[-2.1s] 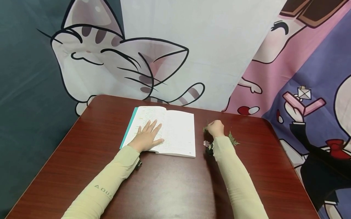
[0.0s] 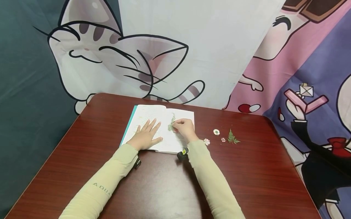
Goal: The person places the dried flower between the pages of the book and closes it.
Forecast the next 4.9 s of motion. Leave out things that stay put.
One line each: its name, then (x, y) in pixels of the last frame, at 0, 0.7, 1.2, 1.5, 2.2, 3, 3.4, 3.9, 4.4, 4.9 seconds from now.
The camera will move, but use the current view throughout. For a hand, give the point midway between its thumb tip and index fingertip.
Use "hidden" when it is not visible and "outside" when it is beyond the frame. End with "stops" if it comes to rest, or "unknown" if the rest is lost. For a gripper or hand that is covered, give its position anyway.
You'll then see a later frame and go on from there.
right hand: (172, 124) (170, 127) (174, 123) (181, 122) (193, 132) (193, 135) (194, 133) (195, 132) (194, 126) (181, 121)

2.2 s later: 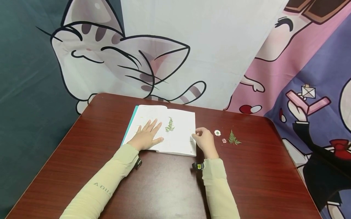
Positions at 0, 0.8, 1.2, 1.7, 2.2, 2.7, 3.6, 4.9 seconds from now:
right hand: (194, 133) (194, 136) (195, 133) (196, 132) (195, 126) (182, 122) (163, 125) (162, 126)

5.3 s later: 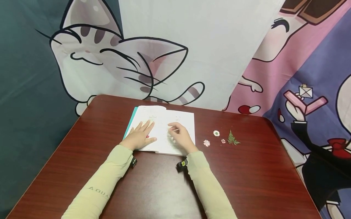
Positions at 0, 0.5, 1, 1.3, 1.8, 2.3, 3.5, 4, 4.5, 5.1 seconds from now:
pale pink dried flower: (207, 143) (207, 143) (207, 143) (206, 143) (206, 143) (206, 142) (203, 140) (194, 134) (180, 128) (168, 127)
right hand: (168, 128) (190, 129) (206, 136) (208, 142) (208, 145) (208, 144) (204, 140) (197, 134) (182, 127) (170, 125)

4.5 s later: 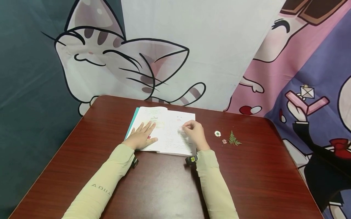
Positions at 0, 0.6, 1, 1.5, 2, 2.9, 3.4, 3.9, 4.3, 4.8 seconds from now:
pale pink dried flower: (181, 128) (169, 127) stops
right hand: (183, 128) (172, 125) (170, 126) (171, 126) (176, 125) (194, 131) (193, 131) (195, 127) (194, 123) (177, 124)

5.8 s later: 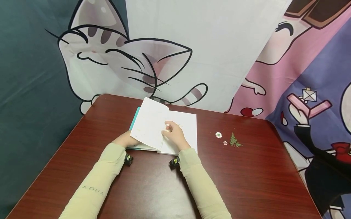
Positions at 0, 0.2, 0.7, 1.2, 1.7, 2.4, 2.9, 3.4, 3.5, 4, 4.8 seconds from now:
left hand: (146, 131) (139, 122) (147, 119) (157, 132) unknown
right hand: (163, 127) (163, 127) (163, 127) (163, 127) (165, 127) (188, 123) (211, 123) (220, 130) (220, 133) (218, 134) (218, 137)

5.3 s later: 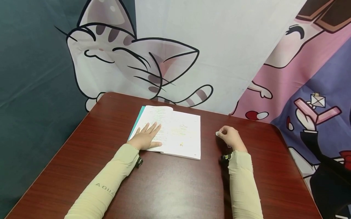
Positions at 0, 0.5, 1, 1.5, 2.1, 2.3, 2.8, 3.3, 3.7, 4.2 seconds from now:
white dried daisy: (218, 134) (210, 132) (200, 131) (186, 127) (175, 129) stops
right hand: (219, 135) (212, 132) (200, 131) (187, 127) (176, 129) (175, 130) (173, 131) (175, 129) (187, 129) (199, 132)

